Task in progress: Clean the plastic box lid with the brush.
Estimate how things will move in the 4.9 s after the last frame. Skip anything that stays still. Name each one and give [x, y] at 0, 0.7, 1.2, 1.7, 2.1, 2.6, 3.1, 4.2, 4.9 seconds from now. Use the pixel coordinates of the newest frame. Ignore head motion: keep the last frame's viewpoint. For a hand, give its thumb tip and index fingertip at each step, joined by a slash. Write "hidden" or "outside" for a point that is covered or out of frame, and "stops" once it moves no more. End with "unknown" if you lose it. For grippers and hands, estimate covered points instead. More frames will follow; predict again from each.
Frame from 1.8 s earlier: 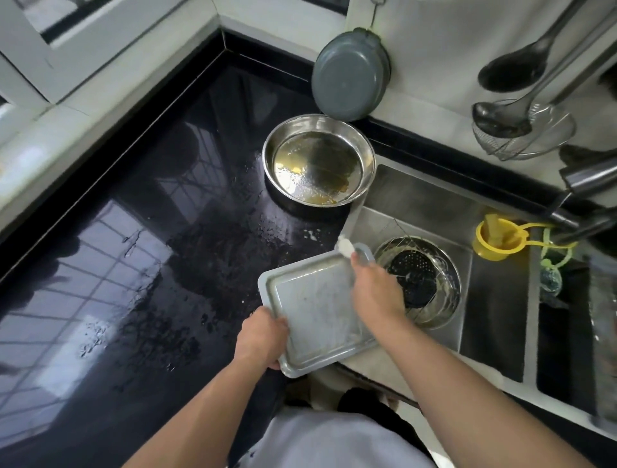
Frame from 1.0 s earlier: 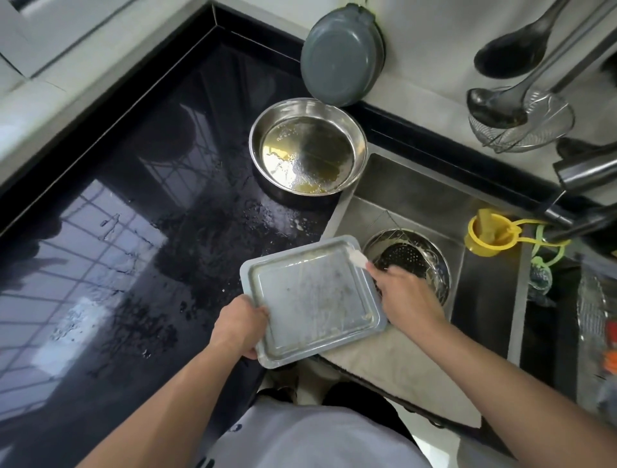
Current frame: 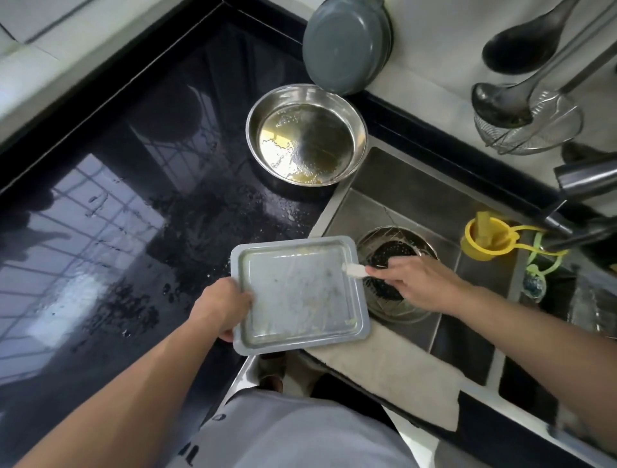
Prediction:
gray rectangular plastic lid: [300, 294] [299, 292] [298, 292] [317, 236] [327, 185] [353, 214] [369, 231] [320, 208] [361, 264]
small white dish brush: [364, 272] [370, 303] [370, 332] [382, 291] [357, 262] [313, 272] [294, 226] [307, 298] [295, 242]
left hand: [246, 291]/[241, 299] [246, 292]/[240, 301] [247, 293]/[239, 303] [270, 259]/[272, 250] [287, 220]/[303, 214] [285, 230]/[320, 229] [304, 244]/[324, 235] [261, 216]/[274, 203] [304, 294]/[328, 253]
right hand: [391, 278]/[363, 264] [401, 320]/[373, 297] [379, 356]/[374, 322] [392, 319]/[392, 278] [368, 309]/[362, 257] [337, 304]/[318, 253] [331, 255]/[308, 201] [343, 331]/[320, 277] [321, 282]/[305, 224]

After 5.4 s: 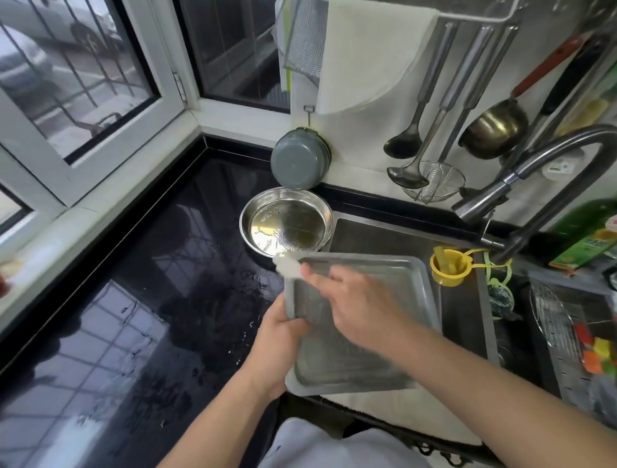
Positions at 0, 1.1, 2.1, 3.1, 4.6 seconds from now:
gray rectangular plastic lid: [359, 324] [318, 261] [301, 268] [336, 320] [393, 302]
small white dish brush: [296, 270] [270, 327] [317, 329] [340, 257] [477, 342]
left hand: [309, 329]/[323, 296] [227, 270]/[260, 250] [263, 295]/[266, 275] [297, 322]/[308, 305] [373, 283]/[368, 283]
right hand: [334, 287]/[302, 255] [303, 350]/[272, 306] [346, 371]/[322, 325] [350, 289]/[346, 246] [487, 359]/[476, 335]

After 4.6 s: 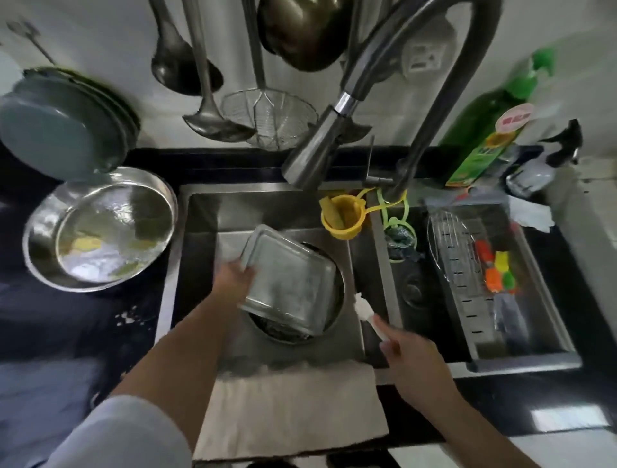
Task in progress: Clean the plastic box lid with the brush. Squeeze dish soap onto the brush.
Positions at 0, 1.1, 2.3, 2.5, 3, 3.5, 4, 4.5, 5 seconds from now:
small white dish brush: [372, 319] [275, 315] [404, 322] [482, 273] [540, 147] [543, 133] [536, 159] [306, 344] [269, 320]
shallow stainless steel basin: [101, 229] [107, 230] [145, 308] stops
left hand: [254, 270]/[251, 269] [90, 288]/[93, 275] [382, 265]/[405, 291] [486, 197]/[508, 216] [554, 113]/[575, 107] [553, 96]/[576, 88] [553, 124]/[560, 116] [268, 282]/[269, 294] [242, 274]/[242, 286]
right hand: [384, 338]/[371, 310] [281, 341]/[275, 331] [407, 311]/[392, 329] [516, 251]/[511, 275] [567, 78]/[539, 46] [568, 81]/[535, 51] [584, 73]/[557, 39] [326, 299]/[323, 309] [280, 324]/[280, 345]

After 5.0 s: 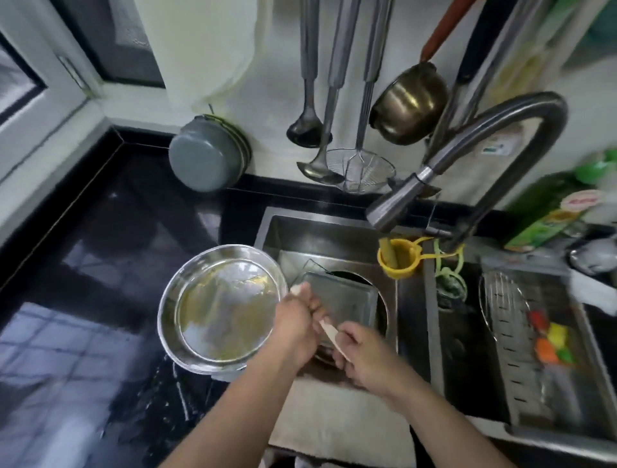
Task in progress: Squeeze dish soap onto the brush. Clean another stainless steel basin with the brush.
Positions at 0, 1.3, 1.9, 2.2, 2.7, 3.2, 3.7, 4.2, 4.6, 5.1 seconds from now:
small white dish brush: [328, 329] [409, 219] [419, 219] [409, 258] [333, 272] [296, 275] [294, 284] [293, 312] [298, 296] [302, 274]
shallow stainless steel basin: [224, 308] [330, 303] [308, 306] [301, 315] [309, 303] [297, 306] [295, 305] [283, 278] [275, 260] [282, 270]
thin metal faucet lever: [432, 214] [425, 209] [438, 203] [434, 213] stops
left hand: [311, 287]/[312, 296] [310, 276]/[324, 288] [279, 289]/[296, 292] [277, 293]/[291, 293] [297, 314]/[313, 311] [268, 320]/[284, 319] [251, 335]/[266, 321] [248, 327]/[261, 305] [269, 315]/[267, 282] [296, 336]/[285, 282]
right hand: [336, 334]/[333, 352] [421, 232]/[429, 212] [445, 228]/[438, 197] [427, 272]/[424, 276] [359, 306]/[334, 263] [329, 304]/[307, 261] [332, 315]/[302, 272] [328, 351]/[302, 305] [325, 345]/[307, 293] [335, 312]/[304, 265]

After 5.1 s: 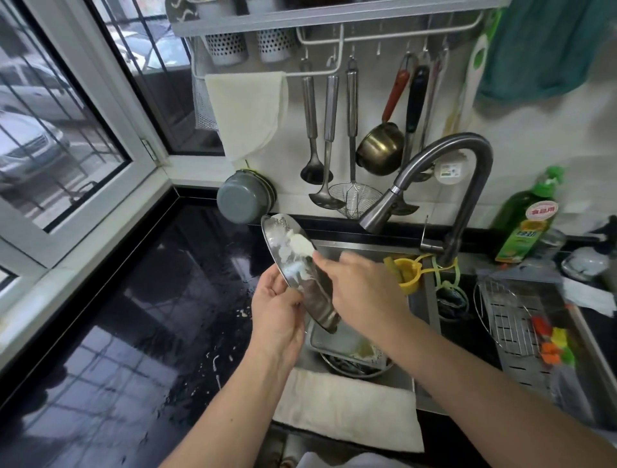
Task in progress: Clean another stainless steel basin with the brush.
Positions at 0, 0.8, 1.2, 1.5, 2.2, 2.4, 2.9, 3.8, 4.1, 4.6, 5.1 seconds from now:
small white dish brush: [308, 250] [310, 299] [323, 282] [322, 294] [360, 277] [363, 280] [334, 308] [324, 284] [327, 271] [342, 232] [358, 239]
shallow stainless steel basin: [300, 273] [308, 273] [298, 276] [302, 282] [295, 279] [288, 281] [284, 280] [312, 287] [320, 293] [311, 290] [304, 291]
left hand: [308, 300]/[299, 262] [270, 281]/[283, 276] [268, 286]/[277, 278] [274, 305]/[273, 288] [240, 313]/[249, 310] [232, 310]/[245, 305] [224, 310]/[237, 301] [249, 269]/[275, 277] [259, 266]/[289, 281] [268, 260]/[276, 297] [263, 263]/[252, 302]
right hand: [332, 275]/[310, 244] [334, 346]/[313, 300] [342, 310]/[332, 268] [340, 327]/[332, 285] [370, 312]/[365, 278] [375, 308]/[367, 278] [346, 338]/[335, 308] [345, 306]/[330, 280] [348, 291]/[331, 266] [361, 248]/[342, 229] [374, 247]/[355, 237]

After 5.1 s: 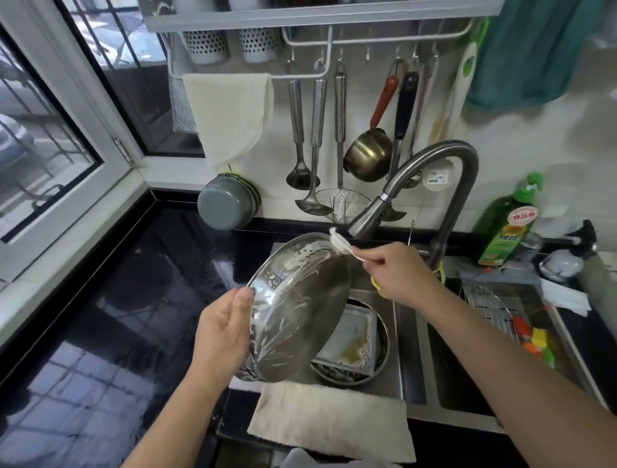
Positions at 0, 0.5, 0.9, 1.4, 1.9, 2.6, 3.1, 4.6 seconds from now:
small white dish brush: [348, 249] [339, 246] [289, 268] [269, 302] [309, 281] [316, 287] [294, 321] [320, 282]
shallow stainless steel basin: [295, 309] [294, 304] [290, 299] [288, 304] [276, 308] [263, 300] [254, 294] [261, 310]
left hand: [250, 280]/[239, 322] [231, 275]/[245, 313] [213, 268]/[245, 275] [209, 275]/[245, 279] [200, 280]/[235, 281] [188, 286]/[221, 284] [174, 290]/[206, 289] [179, 292]/[220, 287]
right hand: [365, 258]/[345, 247] [351, 265]/[339, 242] [314, 288]/[294, 265] [300, 312]/[273, 291] [330, 297]/[312, 284] [341, 299]/[316, 274] [318, 336]/[299, 308] [338, 295]/[320, 276]

